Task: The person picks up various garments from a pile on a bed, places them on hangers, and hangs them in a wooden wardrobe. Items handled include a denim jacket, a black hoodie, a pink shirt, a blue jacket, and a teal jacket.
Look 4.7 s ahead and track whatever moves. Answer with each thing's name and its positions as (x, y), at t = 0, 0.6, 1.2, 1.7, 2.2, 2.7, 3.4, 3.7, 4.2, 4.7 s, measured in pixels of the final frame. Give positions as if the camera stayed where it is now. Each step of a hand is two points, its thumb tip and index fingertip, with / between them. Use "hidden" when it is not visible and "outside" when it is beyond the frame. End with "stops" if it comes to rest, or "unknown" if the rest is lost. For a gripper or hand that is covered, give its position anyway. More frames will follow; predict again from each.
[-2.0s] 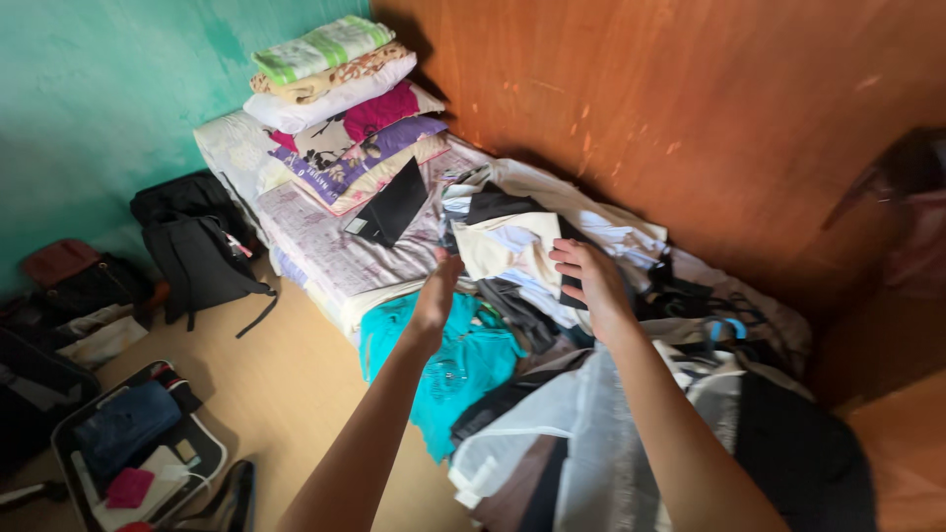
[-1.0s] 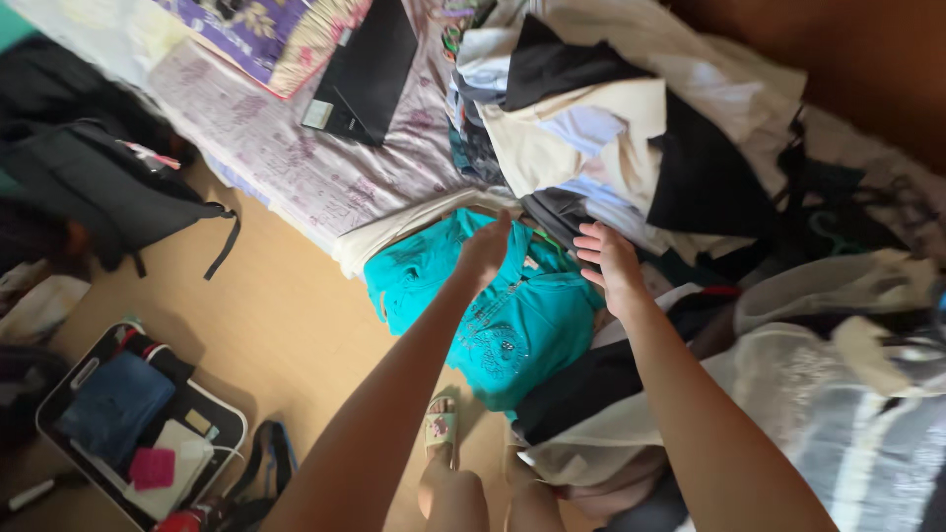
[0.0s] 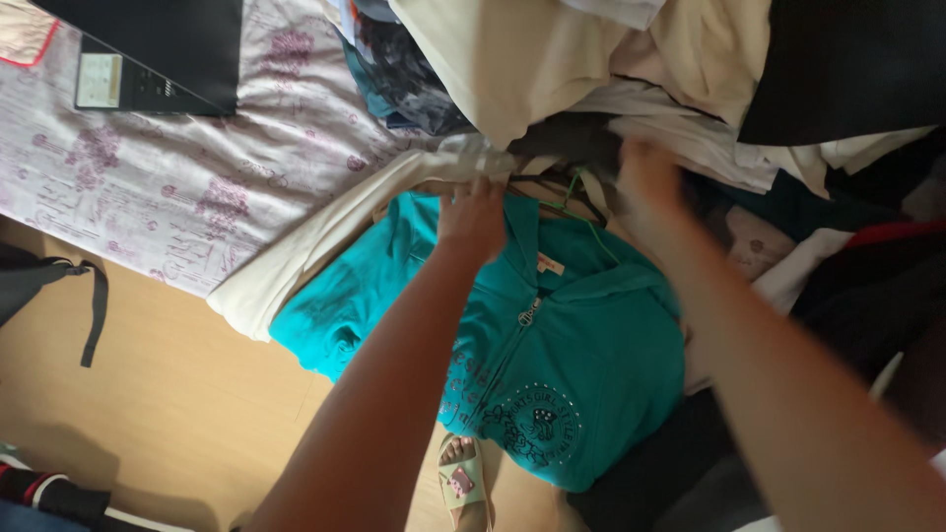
teal zip-up hoodie: (510, 347) (495, 356) (494, 512) hidden hidden hidden hidden hidden hidden hidden
green wire hanger: (584, 219) (582, 204) (779, 65) hidden hidden hidden hidden hidden hidden hidden
left hand: (492, 219)/(499, 178) (491, 244)/(492, 218) (571, 277)/(480, 76) unknown
right hand: (634, 132)/(626, 149) (544, 215)/(546, 259) (545, 128)/(635, 180) unknown

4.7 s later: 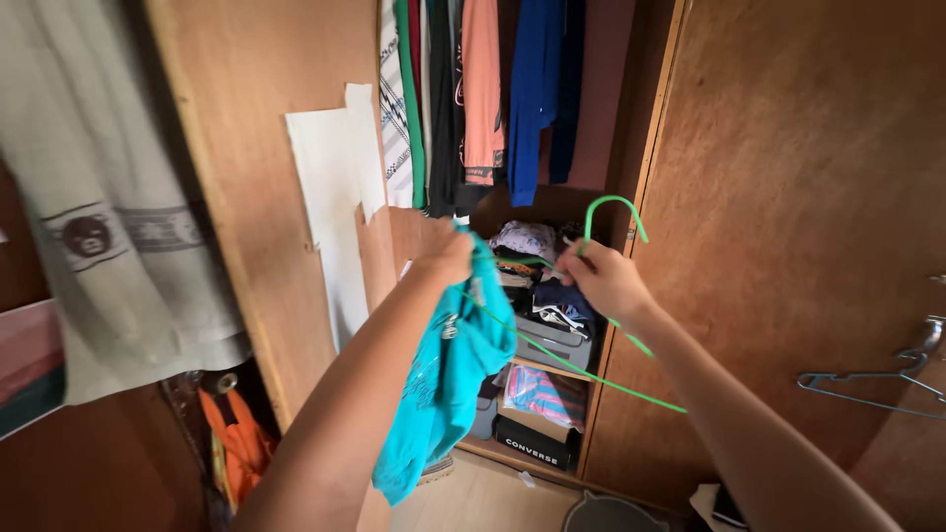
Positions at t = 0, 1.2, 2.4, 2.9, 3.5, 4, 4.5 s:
teal zip-up hoodie: (451, 362) (515, 233) (534, 174) (527, 170) (471, 107) (462, 87) (505, 64)
green wire hanger: (576, 273) (588, 124) (570, 69) (552, 78) (502, 34) (495, 13) outside
royal blue hoodie: (544, 92) (544, 92) (544, 92) (544, 92) (535, 16) (556, 57) (574, 38)
left hand: (458, 266)/(463, 255) (531, 121)/(521, 130) (523, 87)/(515, 94) (502, 101)/(488, 108) (456, 32)/(442, 9) outside outside
right hand: (570, 256)/(563, 263) (572, 177)/(577, 174) (564, 71)/(558, 89) (551, 66)/(549, 84) (521, 37)/(516, 34) (567, 53)/(577, 29) (597, 46)/outside

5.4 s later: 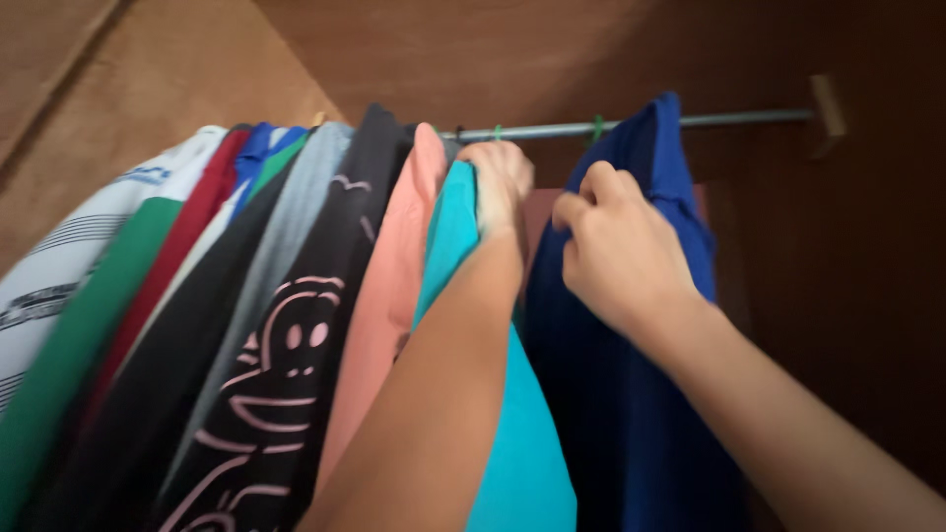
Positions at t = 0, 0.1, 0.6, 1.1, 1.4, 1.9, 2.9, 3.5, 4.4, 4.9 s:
teal zip-up hoodie: (510, 406) (449, 283) (433, 316) (404, 318) (400, 343) (397, 396) outside outside hidden hidden
green wire hanger: (497, 140) (497, 151) (470, 152) (470, 152) (470, 152) (470, 152) (470, 152) hidden hidden hidden
royal blue hoodie: (643, 355) (622, 303) (622, 303) (622, 303) (622, 303) (622, 303) (622, 303) (622, 303) hidden hidden
left hand: (506, 175)/(506, 149) (501, 240)/(507, 193) (481, 285)/(484, 230) (469, 302)/(455, 256) (478, 352)/(465, 304) outside/(469, 527) (201, 439)/(247, 457) unknown
right hand: (579, 241)/(564, 229) (536, 218)/(535, 201) (444, 142)/(483, 155) (422, 138)/(450, 167) (384, 167)/(441, 168) (425, 230)/(438, 244) (421, 383)/(394, 391) unknown

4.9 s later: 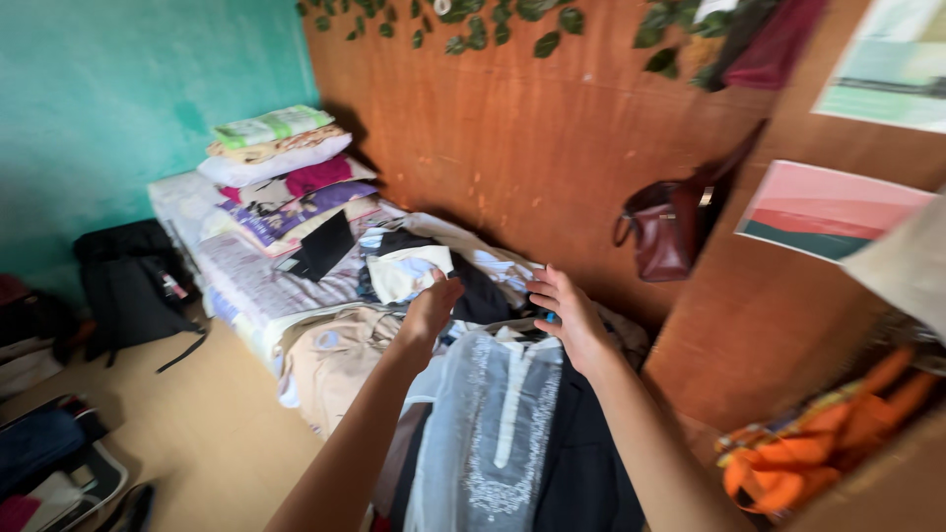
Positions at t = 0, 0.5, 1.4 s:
left hand: (439, 275)/(457, 283) (343, 270)/(361, 277) (323, 272)/(335, 287)
right hand: (554, 270)/(534, 275) (461, 247)/(453, 255) (400, 274)/(400, 280)

